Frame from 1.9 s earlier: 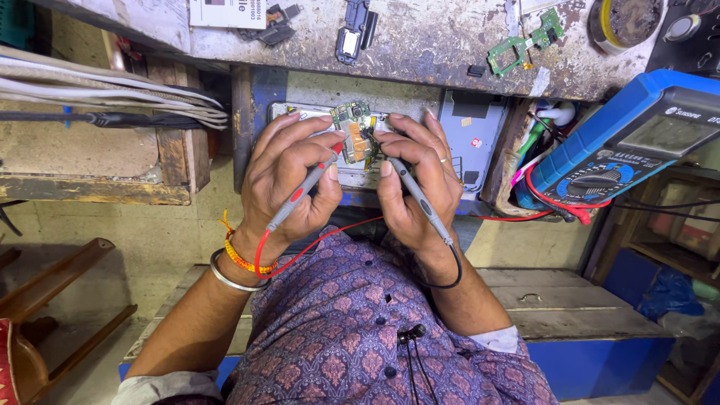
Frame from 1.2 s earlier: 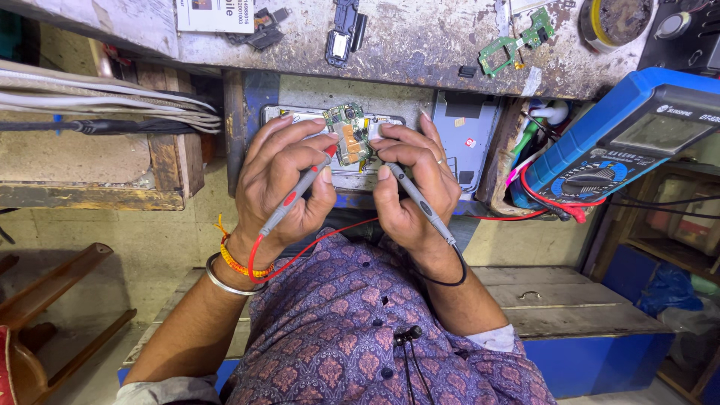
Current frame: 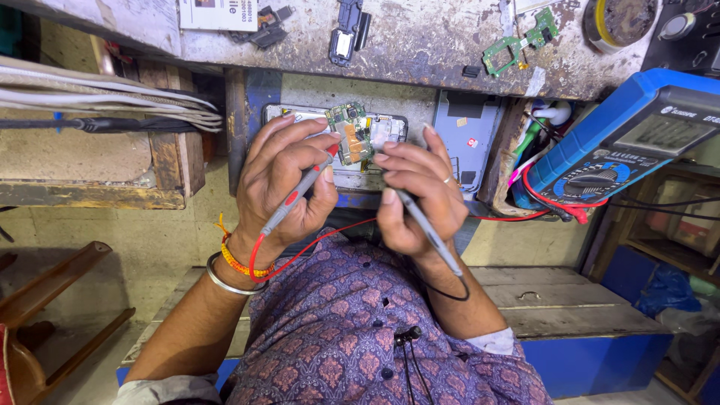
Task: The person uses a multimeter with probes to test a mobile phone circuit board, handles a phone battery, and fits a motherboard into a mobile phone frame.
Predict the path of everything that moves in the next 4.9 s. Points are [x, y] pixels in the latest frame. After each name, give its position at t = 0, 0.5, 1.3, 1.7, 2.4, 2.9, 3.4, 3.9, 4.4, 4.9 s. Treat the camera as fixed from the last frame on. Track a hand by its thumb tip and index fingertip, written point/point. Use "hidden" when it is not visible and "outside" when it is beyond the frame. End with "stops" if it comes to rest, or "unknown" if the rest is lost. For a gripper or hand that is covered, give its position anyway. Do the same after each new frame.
red-tipped multimeter probe: [297, 194] [293, 183] [293, 185] [293, 188] [294, 189] [294, 189] [294, 190] [295, 189] [275, 180] [269, 216]
black-tipped multimeter probe: [423, 223] [391, 211] [385, 207] [385, 207] [387, 208] [392, 210] [391, 209] [391, 210] [411, 208] [405, 199]
left hand: [328, 163]/[318, 153] [327, 159]/[317, 149] [327, 160]/[317, 150] [326, 160]/[316, 150] [327, 161]/[317, 152] [326, 162]/[317, 152] [327, 163]/[318, 152] [327, 163]/[318, 152] [319, 158]/[305, 144] [287, 214]/[276, 201]
right hand: [394, 176]/[397, 172] [364, 179]/[361, 168] [359, 178]/[355, 165] [359, 179]/[355, 165] [359, 180]/[356, 167] [362, 178]/[361, 166] [360, 179]/[360, 166] [360, 178]/[360, 164] [375, 175]/[380, 163] [385, 161]/[385, 147]

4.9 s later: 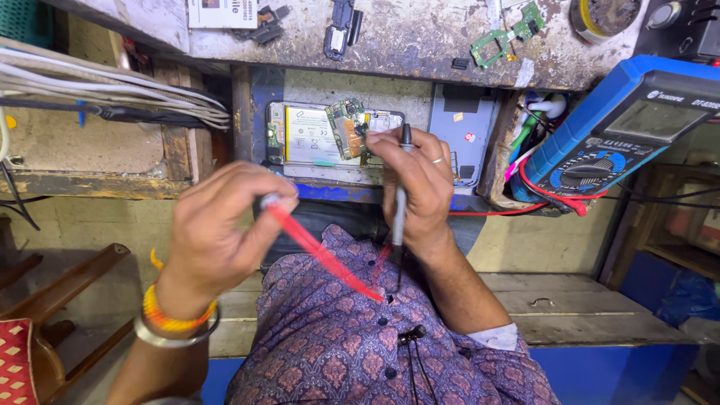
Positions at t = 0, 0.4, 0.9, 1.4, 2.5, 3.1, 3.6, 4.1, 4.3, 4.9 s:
red-tipped multimeter probe: [271, 204] [98, 257] [91, 303] [357, 229] [391, 157] [380, 140] stops
black-tipped multimeter probe: [402, 189] [388, 168] [398, 183] [512, 196] [504, 180] [515, 218] [510, 212] [507, 211] [508, 213] [503, 200]
phone motherboard: [349, 128] [350, 131] [375, 163] [483, 203] [502, 195] [497, 173] [489, 170] [485, 172] stops
left hand: [287, 201]/[278, 190] [103, 301]/[118, 236] outside [456, 223]/[508, 217] [474, 191]/[542, 157] [461, 184]/[527, 131] [454, 186]/[522, 133] [453, 187]/[521, 135] [453, 185]/[518, 135] [458, 189]/[528, 141]
right hand: [382, 153]/[380, 139] [348, 163]/[378, 131] [374, 159]/[389, 155] [485, 182]/[513, 154] [483, 155]/[467, 132] [517, 198]/[484, 157] [507, 192]/[478, 153] [503, 188]/[477, 149] stops

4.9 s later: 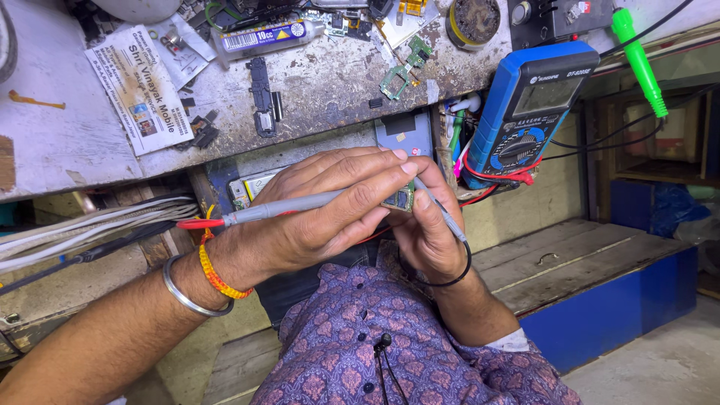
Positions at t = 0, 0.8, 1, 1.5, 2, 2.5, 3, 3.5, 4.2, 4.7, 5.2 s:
red-tipped multimeter probe: [298, 204] [269, 147] [296, 167] [301, 146] [313, 144] [321, 141] [325, 141] [322, 139] stops
black-tipped multimeter probe: [436, 205] [492, 200] [490, 191] [482, 226] [475, 265] [476, 272] [468, 272] [464, 269] [459, 267] stops
phone motherboard: [401, 196] [379, 190] [395, 220] [384, 196] [369, 201] [373, 201] [377, 201] [376, 198] stops
left hand: [385, 215]/[412, 166] [368, 234]/[368, 147] [376, 259]/[392, 177] [366, 226]/[385, 141] [347, 222]/[377, 134] [353, 222]/[379, 135] [358, 224]/[384, 140] [357, 220]/[383, 139] stops
right hand: [427, 194]/[398, 163] [536, 210]/[465, 159] [519, 203]/[486, 146] [459, 218]/[470, 186] [429, 236]/[449, 217] [432, 236]/[442, 222] [424, 236]/[432, 225] [422, 232]/[427, 222] [416, 230]/[423, 220] stops

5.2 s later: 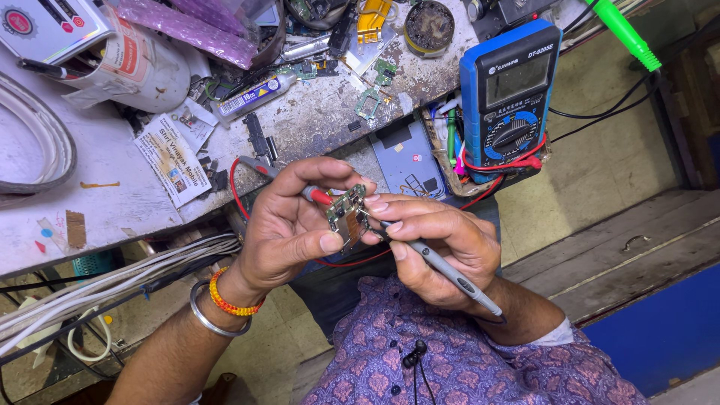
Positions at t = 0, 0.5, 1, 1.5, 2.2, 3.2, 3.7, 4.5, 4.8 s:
black-tipped multimeter probe: [441, 266] [442, 266] [448, 267] [447, 262] [446, 259] [446, 266] [444, 260] [450, 260] [454, 260]

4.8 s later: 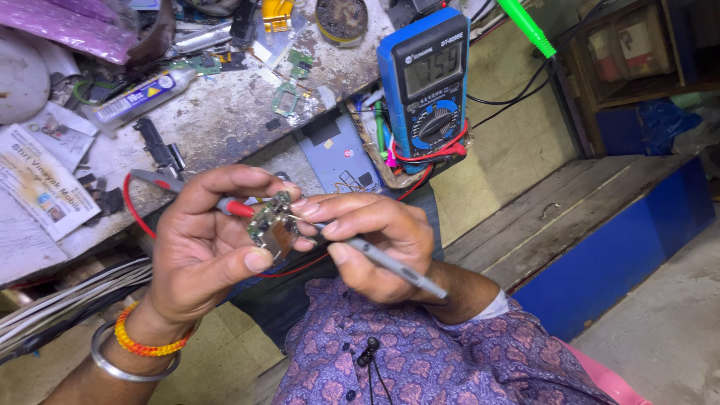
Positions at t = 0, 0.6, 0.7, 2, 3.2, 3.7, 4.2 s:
red-tipped multimeter probe: [197, 196] [291, 241] [296, 248] hidden hidden hidden hidden
black-tipped multimeter probe: [387, 261] [365, 217] [365, 219] [483, 165] hidden hidden hidden
phone motherboard: [274, 225] [349, 307] [348, 317] [289, 197] [149, 164] stops
phone frame with battery: hidden [229, 227] [229, 227] [229, 227] [229, 227] [236, 233] [214, 239]
left hand: [263, 257]/[262, 177] [331, 341]/[369, 290] [331, 349]/[374, 303] [282, 220]/[271, 176] [137, 281]/[112, 276] [206, 290]/[180, 280] [237, 293]/[229, 289]
right hand: [339, 241]/[337, 228] [318, 217]/[277, 208] [316, 226]/[277, 217] [485, 174]/[496, 154] [305, 280]/[298, 273] [298, 273]/[292, 266] [247, 262]/[189, 220]

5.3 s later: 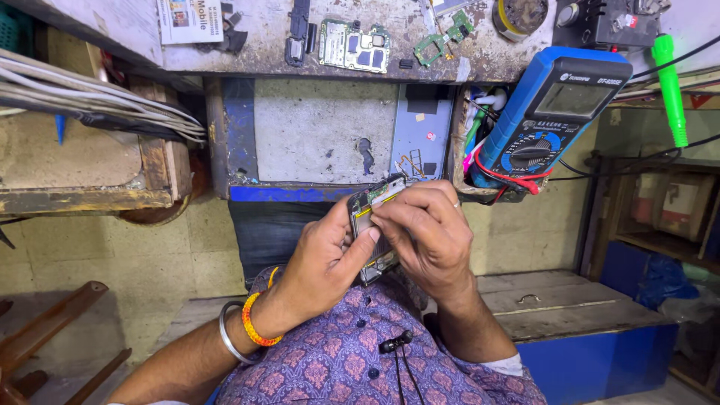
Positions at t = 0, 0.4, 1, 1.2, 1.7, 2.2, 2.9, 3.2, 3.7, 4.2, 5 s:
phone frame with battery: [376, 227] [379, 223] [372, 227] [377, 233] [374, 255] [375, 256] [374, 260] [377, 262] [377, 261] [372, 259] [369, 256]
left hand: [373, 233]/[378, 207] [376, 236]/[379, 200] [376, 237]/[377, 196] [375, 239]/[382, 205] [363, 218]/[387, 222] [364, 222]/[387, 223] [367, 230]/[384, 228] [367, 226]/[387, 219] [370, 238]/[377, 223] [367, 237]/[373, 218] [365, 233]/[369, 217]
right hand: [374, 216]/[382, 207] [376, 220]/[384, 208] [378, 220]/[391, 212] [380, 222]/[392, 214] [391, 216]/[399, 201] [389, 219]/[396, 200] [391, 221]/[402, 208] [388, 217]/[391, 200] [390, 222]/[387, 195] [388, 225]/[383, 196] [387, 225]/[382, 198]

